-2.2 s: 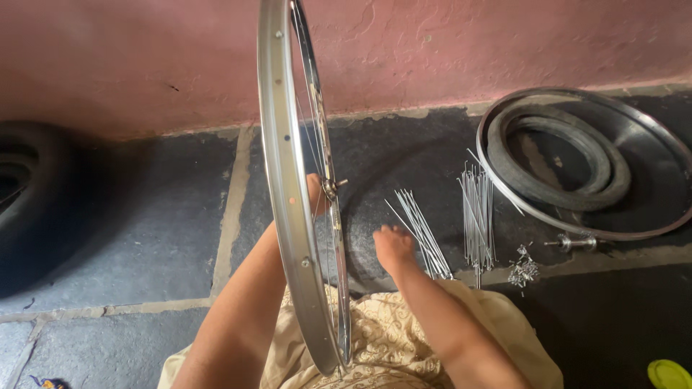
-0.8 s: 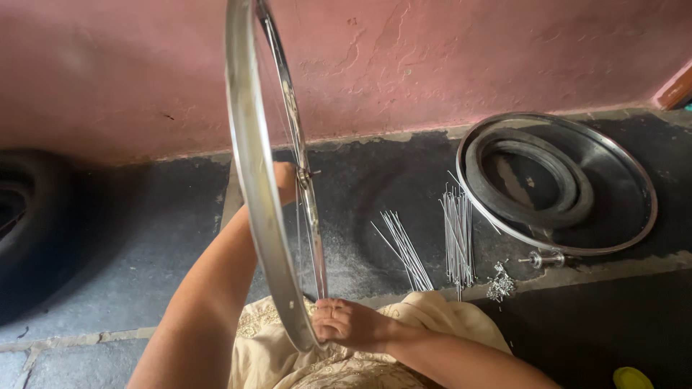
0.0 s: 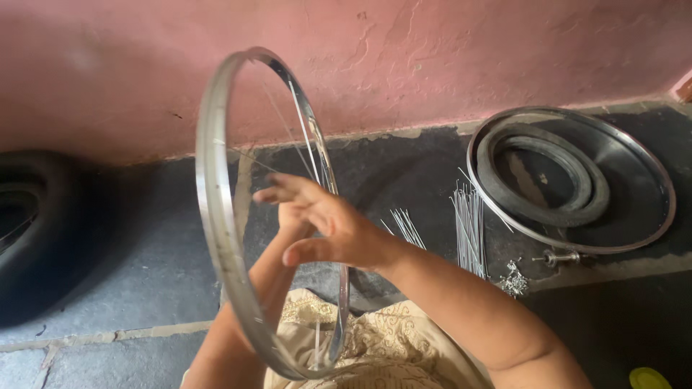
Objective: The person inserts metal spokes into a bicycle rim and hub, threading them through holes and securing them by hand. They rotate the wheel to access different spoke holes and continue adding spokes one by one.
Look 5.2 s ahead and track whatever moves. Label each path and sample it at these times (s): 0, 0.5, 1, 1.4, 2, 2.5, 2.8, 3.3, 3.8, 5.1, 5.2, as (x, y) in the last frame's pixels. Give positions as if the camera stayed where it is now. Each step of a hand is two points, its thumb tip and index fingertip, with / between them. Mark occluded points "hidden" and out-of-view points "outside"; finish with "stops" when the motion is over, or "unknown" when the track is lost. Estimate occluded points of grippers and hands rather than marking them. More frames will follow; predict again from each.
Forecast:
partly laced bicycle wheel: (277, 211) (338, 214) (318, 185) (279, 188) (280, 202) (276, 205) (267, 207) (258, 209) (271, 212) (298, 211) (295, 214)
small bundle of metal spokes: (408, 230) (408, 230) (408, 230) (408, 230) (408, 230) (409, 242) (412, 241) (412, 244) (407, 234) stops
left hand: (319, 214)/(317, 211) (333, 211)/(330, 208) (311, 191)/(307, 190) (296, 187)/(295, 188) (309, 209)/(307, 205) (307, 211)/(303, 209) (303, 212)/(300, 209) (301, 211)/(296, 211) (308, 210)/(305, 210) (308, 219)/(301, 202) (300, 236)/(277, 226)
right hand: (286, 258)/(267, 174) (322, 337)/(312, 319) (325, 346)/(321, 349) (320, 317)/(327, 318) (391, 242)/(391, 238) (419, 262)/(425, 258) (428, 254)/(427, 255) (426, 254)/(430, 249) (354, 263)/(360, 262) (327, 205)/(319, 207) (328, 205)/(320, 208)

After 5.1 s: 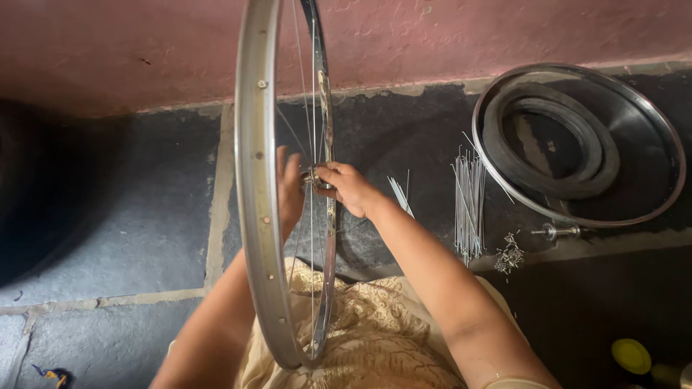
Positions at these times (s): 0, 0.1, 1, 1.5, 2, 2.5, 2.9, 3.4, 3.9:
single metal spoke: hidden hidden hidden (172, 261) (162, 237) (241, 199) (244, 198) (240, 192) (241, 191)
left hand: (299, 184)/(290, 165) (290, 200)/(265, 190) (251, 258)/(255, 248) (181, 266)/(168, 257) (147, 234)/(146, 234) (177, 215)/(175, 217) (186, 214)/(185, 215) (177, 197)/(176, 199) (182, 196)/(180, 196)
right hand: (319, 168)/(311, 170) (320, 169)/(312, 171) (325, 168)/(317, 167) (322, 162)/(315, 162) (324, 164)/(319, 164) (328, 165)/(323, 166) stops

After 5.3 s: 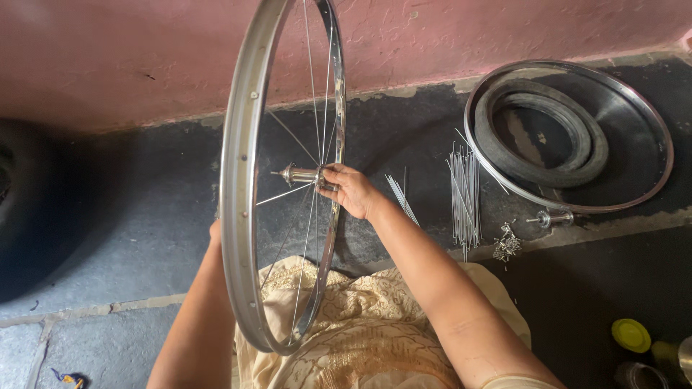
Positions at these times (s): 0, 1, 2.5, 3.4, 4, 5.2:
partly laced bicycle wheel: (284, 173) (289, 172) (278, 172) (252, 184) (276, 180) (286, 172)
single metal spoke: (263, 202) (262, 197) (252, 201) (250, 195) (261, 190) (351, 191)
left hand: (226, 204)/(236, 201) (199, 201)/(195, 197) (203, 197)/(198, 197) (235, 189)/(198, 183) (307, 191)/(312, 175) (312, 188)/(315, 175)
right hand: (326, 170)/(321, 171) (327, 169)/(322, 170) (324, 169)/(320, 170) (312, 178)/(308, 179) (320, 176)/(319, 174) (400, 179)/(407, 180)

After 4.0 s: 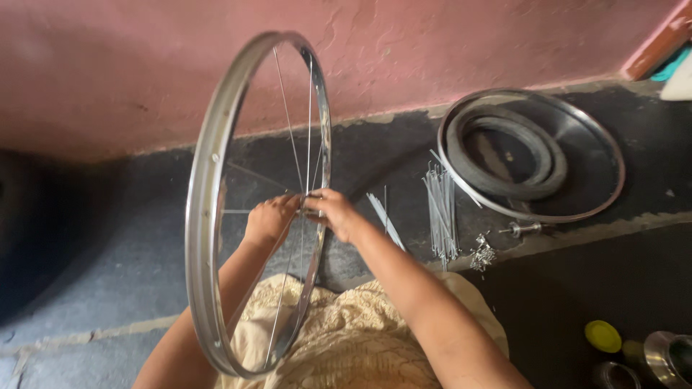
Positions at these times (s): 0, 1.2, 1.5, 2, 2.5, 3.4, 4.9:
partly laced bicycle wheel: (263, 202) (273, 195) (271, 195) (279, 194) (282, 196) (284, 197) (314, 200)
single metal spoke: (249, 212) (336, 211) (352, 209) (369, 205) (389, 207) hidden hidden
left hand: (293, 212)/(298, 197) (298, 209)/(301, 197) (300, 208)/(302, 195) (307, 209)/(310, 196) (309, 211)/(310, 197) (307, 203)/(304, 205) (303, 113)/(268, 56)
right hand: (306, 197)/(305, 195) (382, 198)/(388, 198) (360, 207)/(361, 210) (362, 207)/(359, 205) (373, 209)/(370, 205) (301, 206)/(288, 193) (311, 159)/(301, 156)

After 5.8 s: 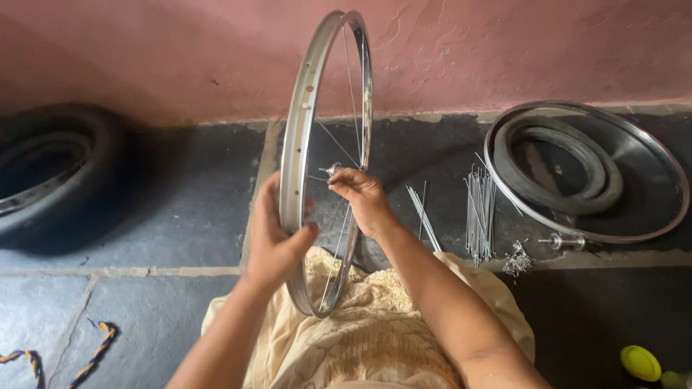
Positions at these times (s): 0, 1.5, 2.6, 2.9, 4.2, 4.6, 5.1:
partly laced bicycle wheel: (327, 168) (306, 166) (318, 166) (323, 166) (328, 166) (333, 162) (374, 155)
single metal spoke: (315, 178) (291, 205) hidden hidden hidden hidden hidden
left hand: (309, 227)/(289, 178) (247, 258)/(244, 245) (264, 261)/(260, 248) (273, 262)/(268, 251) (279, 265)/(274, 254) (298, 255)/(297, 243) (417, 219)/(413, 205)
right hand: (334, 187)/(333, 183) (509, 243)/(516, 241) (360, 232)/(357, 202) (355, 230)/(356, 196) (354, 218)/(354, 183) (385, 242)/(383, 237) (381, 309)/(382, 299)

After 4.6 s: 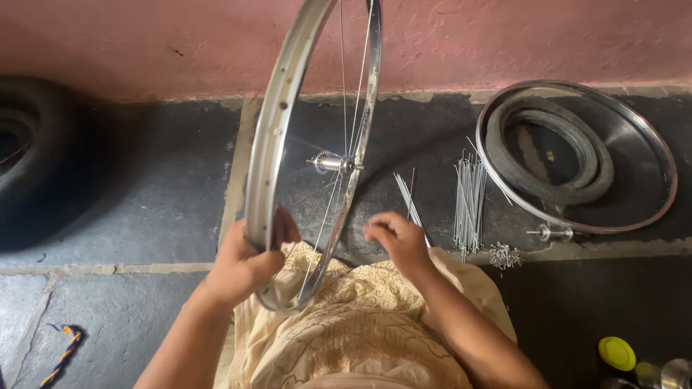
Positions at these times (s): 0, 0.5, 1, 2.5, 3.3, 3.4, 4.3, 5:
partly laced bicycle wheel: (314, 153) (359, 146) (364, 152) (358, 161) stops
single metal spoke: hidden hidden (374, 202) (359, 193) stops
left hand: (276, 258)/(274, 245) (405, 219)/(401, 201) (394, 221)/(401, 215) (389, 216)/(396, 214) (388, 213)/(398, 210) (390, 212)/(401, 209) (390, 209)/(406, 207) (390, 222)/(406, 213)
right hand: (370, 232)/(369, 227) (365, 310)/(366, 299) (376, 328)/(377, 315) (411, 236)/(408, 226) (403, 226)/(405, 220) (403, 227)/(403, 218) (402, 241)/(393, 221) (406, 246)/(400, 224)

